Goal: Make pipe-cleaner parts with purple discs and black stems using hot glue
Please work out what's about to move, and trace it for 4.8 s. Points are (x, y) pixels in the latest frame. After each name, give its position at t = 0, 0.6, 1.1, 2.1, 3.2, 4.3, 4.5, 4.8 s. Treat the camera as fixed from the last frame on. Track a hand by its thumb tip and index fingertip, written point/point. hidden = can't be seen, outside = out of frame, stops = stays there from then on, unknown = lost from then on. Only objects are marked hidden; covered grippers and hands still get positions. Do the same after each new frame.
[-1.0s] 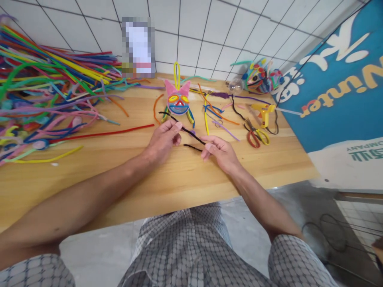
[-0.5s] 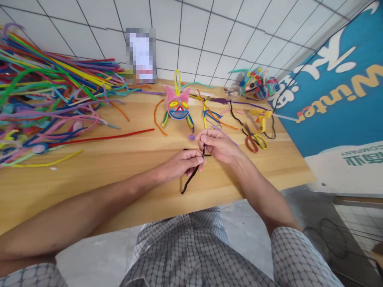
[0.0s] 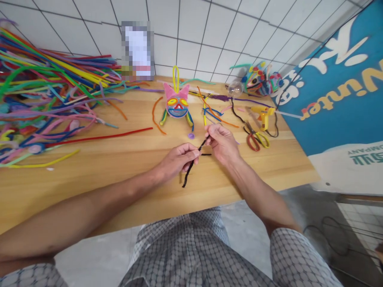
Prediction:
long black pipe cleaner: (195, 155) (195, 151) (194, 151) (189, 143) (190, 145) (190, 146) (192, 147) (191, 155)
left hand: (203, 153)/(196, 158) (200, 148)/(196, 153) (201, 149)/(195, 155) (194, 143)/(190, 148) (193, 145)/(190, 150) (195, 146)/(191, 151) (195, 148)/(193, 152) (194, 148)/(195, 148)
right hand: (208, 127)/(208, 133) (198, 141)/(199, 142) (201, 136)/(204, 138) (218, 123)/(216, 133) (216, 135)/(221, 133) (214, 135)/(219, 134) (212, 134)/(215, 132) (207, 133)/(210, 134)

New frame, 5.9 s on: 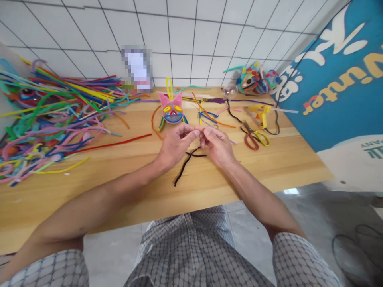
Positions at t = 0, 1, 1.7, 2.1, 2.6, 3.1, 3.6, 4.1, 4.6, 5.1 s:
long black pipe cleaner: (187, 160) (187, 160) (187, 160) (187, 160) (187, 160) (187, 160) (187, 160) (187, 160) (187, 160) (183, 151)
left hand: (199, 132)/(195, 136) (196, 134)/(197, 137) (195, 135)/(195, 135) (193, 134)/(192, 136) (194, 133)/(193, 135) (193, 135)/(191, 137) (193, 134)/(193, 134) (188, 138)/(187, 140) (193, 135)/(191, 140) (190, 148)/(187, 151)
right hand: (204, 128)/(199, 134) (200, 132)/(195, 135) (201, 129)/(198, 135) (198, 133)/(193, 134) (200, 130)/(196, 132) (199, 132)/(194, 134) (197, 134)/(193, 134) (196, 142)/(188, 141) (202, 134)/(202, 135) (200, 141)/(196, 144)

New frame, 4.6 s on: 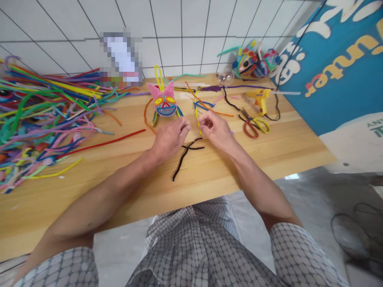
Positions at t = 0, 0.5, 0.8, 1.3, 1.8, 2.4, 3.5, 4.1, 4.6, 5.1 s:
long black pipe cleaner: (183, 155) (178, 145) (182, 143) (185, 139) (187, 142) (180, 138) (241, 142) (209, 109) (209, 126) (192, 134)
yellow hot glue gun: (260, 96) (260, 96) (260, 96) (260, 96) (260, 96) (260, 96) (260, 96) (260, 96) (260, 96) (247, 102)
left hand: (188, 127)/(187, 133) (186, 141)/(183, 145) (189, 141)/(185, 145) (184, 141)/(181, 150) (186, 146)/(185, 151) (185, 138)/(186, 145) (227, 145)/(234, 142) (214, 122)/(210, 131) (212, 120)/(209, 130) (196, 134)/(192, 137)
right hand: (198, 126)/(198, 126) (196, 132)/(193, 136) (191, 136)/(189, 137) (190, 137)/(190, 138) (193, 137)/(192, 139) (275, 106)/(276, 106) (227, 133)/(222, 135) (235, 126)/(226, 143) (258, 105)/(265, 103) (249, 107)/(250, 103)

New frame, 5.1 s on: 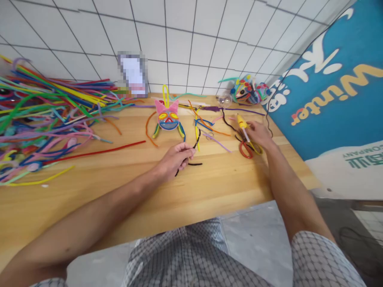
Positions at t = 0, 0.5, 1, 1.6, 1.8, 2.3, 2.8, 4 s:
yellow hot glue gun: (243, 125) (232, 125) (212, 144) stops
left hand: (196, 151)/(192, 153) (193, 147)/(190, 149) (190, 144)/(189, 147) stops
right hand: (244, 129)/(245, 125) (226, 130)/(227, 126) (212, 147)/(205, 143) stops

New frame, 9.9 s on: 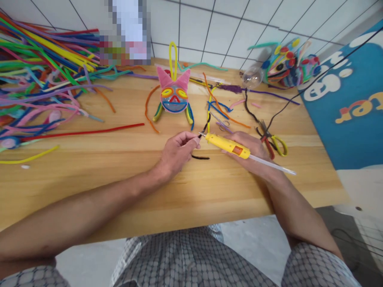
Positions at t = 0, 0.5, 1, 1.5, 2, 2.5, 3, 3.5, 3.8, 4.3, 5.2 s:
long black pipe cleaner: (198, 140) (198, 140) (198, 139) (197, 141) (196, 140) (196, 140) (196, 141) (197, 140) (200, 138) (208, 129) (216, 121)
yellow hot glue gun: (230, 146) (233, 143) (233, 144) (234, 141) (230, 146) (236, 141) (233, 142) (240, 132) (242, 130) (251, 126) (259, 125)
left hand: (199, 140)/(198, 143) (199, 141)/(198, 143) (199, 140)/(198, 143) (200, 137)/(198, 143) (199, 135)/(199, 142) (200, 135)/(199, 142) (201, 135)/(198, 143) (199, 138)/(196, 140) (204, 138)/(200, 142) (212, 131)/(203, 135) (219, 125)/(210, 126)
right hand: (223, 149)/(222, 144) (224, 148)/(224, 143) (225, 149)/(225, 146) (225, 147)/(224, 141) (222, 149)/(221, 144) (224, 147)/(225, 141) (222, 148)/(226, 145) (233, 141)/(230, 140) (239, 136)/(232, 143) (253, 135)/(240, 145) (264, 133)/(247, 144)

